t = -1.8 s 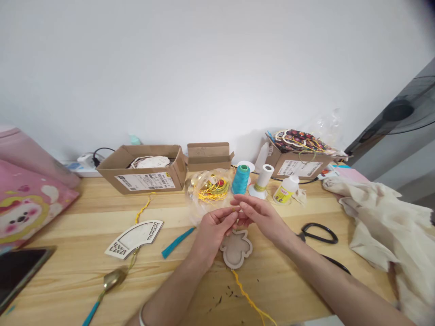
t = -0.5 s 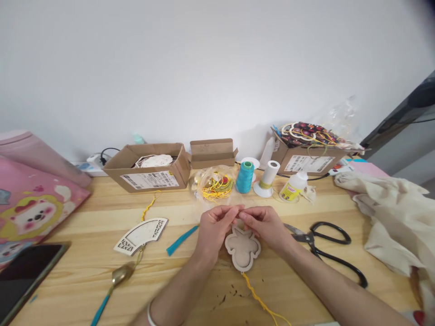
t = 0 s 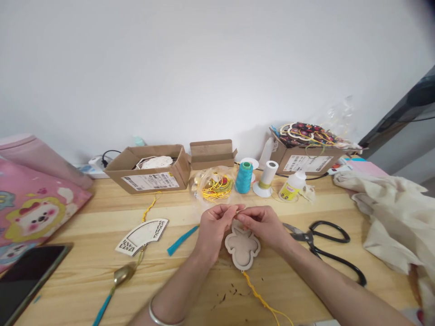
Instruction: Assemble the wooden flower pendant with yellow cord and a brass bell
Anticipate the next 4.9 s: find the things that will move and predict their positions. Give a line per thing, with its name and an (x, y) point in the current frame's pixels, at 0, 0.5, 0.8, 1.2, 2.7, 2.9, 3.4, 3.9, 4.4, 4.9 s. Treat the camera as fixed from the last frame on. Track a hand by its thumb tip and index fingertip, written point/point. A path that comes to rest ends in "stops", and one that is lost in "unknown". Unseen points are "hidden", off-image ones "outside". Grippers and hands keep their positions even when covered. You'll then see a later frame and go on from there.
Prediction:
left hand: (238, 207)/(241, 209) (232, 202)/(238, 207) (236, 206)/(241, 204) (225, 199)/(233, 199) (221, 199)/(226, 205) (225, 203)/(232, 205) (222, 205)/(227, 204) (231, 207)/(234, 199) (233, 207)/(234, 205) (237, 211)/(235, 204)
right hand: (237, 216)/(234, 222) (238, 215)/(234, 220) (239, 214)/(235, 221) (237, 216)/(234, 221) (242, 212)/(244, 219) (241, 211)/(245, 219) (241, 212)/(244, 218) (242, 213)/(243, 218) (241, 216)/(243, 224) (243, 217)/(245, 225)

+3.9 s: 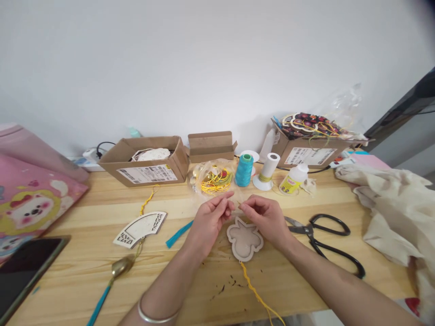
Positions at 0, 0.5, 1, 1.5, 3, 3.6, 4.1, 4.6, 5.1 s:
wooden flower pendant with yellow cord: (245, 239) (245, 239) (246, 240) (246, 240) (245, 241) (245, 242) (244, 242) (254, 242) (261, 257)
left hand: (230, 200)/(233, 191) (232, 200)/(233, 198) (236, 204)/(234, 197) (239, 205)/(238, 196) (237, 204)/(236, 198) (234, 206)/(233, 193) (242, 207)/(242, 193) (259, 216)/(258, 213) (255, 234)/(256, 235)
right hand: (241, 206)/(242, 211) (241, 209)/(242, 217) (242, 210)/(244, 218) (243, 209)/(244, 217) (242, 207)/(238, 206) (246, 214)/(243, 211) (244, 204)/(241, 205) (258, 198)/(261, 204) (245, 205)/(245, 210)

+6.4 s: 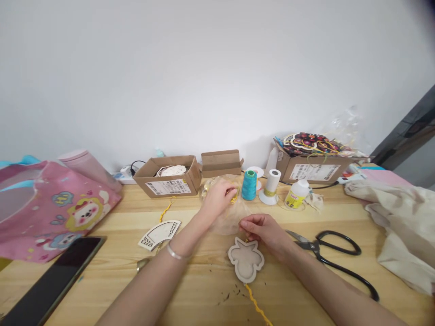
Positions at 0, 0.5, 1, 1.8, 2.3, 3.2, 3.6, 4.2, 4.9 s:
round brass bell: hidden (222, 178) (218, 181) (223, 193) (226, 209) (238, 216) (238, 216) (238, 219) (238, 221)
left hand: (239, 194)/(240, 195) (222, 180)/(224, 182) (214, 184)/(218, 180) (225, 198)/(226, 190) (231, 212)/(232, 204) (235, 215)/(244, 208) (235, 214)/(243, 207) (235, 217)/(245, 208) (233, 222)/(249, 208)
right hand: (240, 224)/(239, 230) (241, 225)/(239, 232) (241, 225)/(239, 231) (241, 224)/(240, 230) (241, 223)/(240, 230) (243, 222)/(247, 229) (242, 222)/(247, 229) (240, 223)/(241, 229) (239, 225)/(241, 221)

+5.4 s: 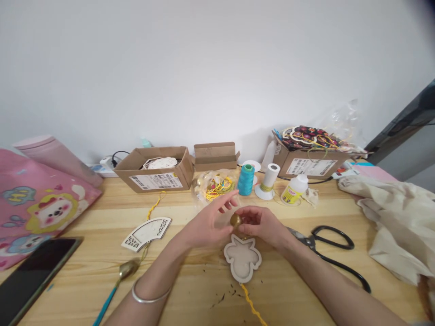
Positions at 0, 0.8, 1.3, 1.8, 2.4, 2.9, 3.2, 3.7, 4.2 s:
wooden flower pendant with yellow cord: (243, 259) (242, 260) (243, 260) (243, 259) (233, 249) (246, 248) (247, 267) (240, 264) (242, 264)
round brass bell: (235, 220) (236, 229) (235, 230) (236, 226) (231, 233) (244, 220) (246, 230) (245, 230) (239, 235)
left hand: (234, 227)/(240, 193) (233, 228)/(231, 229) (231, 231)/(231, 234) (225, 225)/(224, 231) (236, 216)/(234, 220) (248, 236)/(251, 209) (250, 236)/(253, 236) (249, 239)/(246, 238) (243, 219)/(247, 215)
right hand: (237, 229)/(233, 217) (237, 241)/(234, 224) (239, 240)/(233, 226) (241, 233)/(234, 221) (238, 229)/(234, 227) (244, 209)/(245, 212) (241, 215)/(243, 216) (240, 217)/(243, 219) (236, 222)/(237, 228)

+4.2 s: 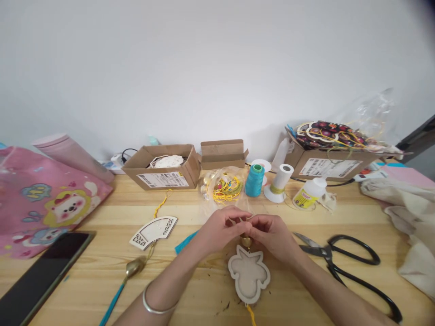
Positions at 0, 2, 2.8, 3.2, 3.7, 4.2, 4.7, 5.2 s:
small gold bead: hidden hidden hidden (208, 186) (224, 198) (234, 211) (242, 220) (244, 223)
left hand: (251, 225)/(255, 219) (215, 194)/(218, 197) (222, 189)/(219, 190) (210, 187)/(208, 185) (224, 203)/(224, 195) (235, 213)/(238, 206) (243, 224)/(242, 220) (246, 229)/(246, 221)

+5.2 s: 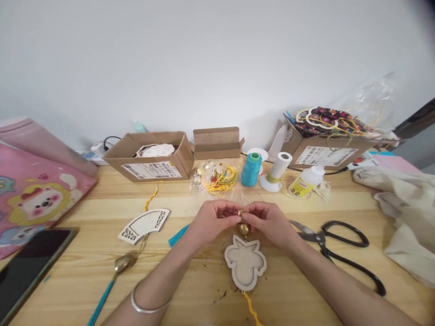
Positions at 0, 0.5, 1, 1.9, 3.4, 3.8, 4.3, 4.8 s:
wooden flower pendant with yellow cord: (245, 263) (245, 260) (245, 258) (245, 258) (246, 253) stops
left hand: (242, 219)/(242, 211) (243, 215)/(244, 207) (242, 216)/(239, 211) (241, 216)/(241, 216) (236, 209)/(242, 211) (237, 210)/(240, 209) (239, 211)/(241, 211) (242, 216)/(242, 220)

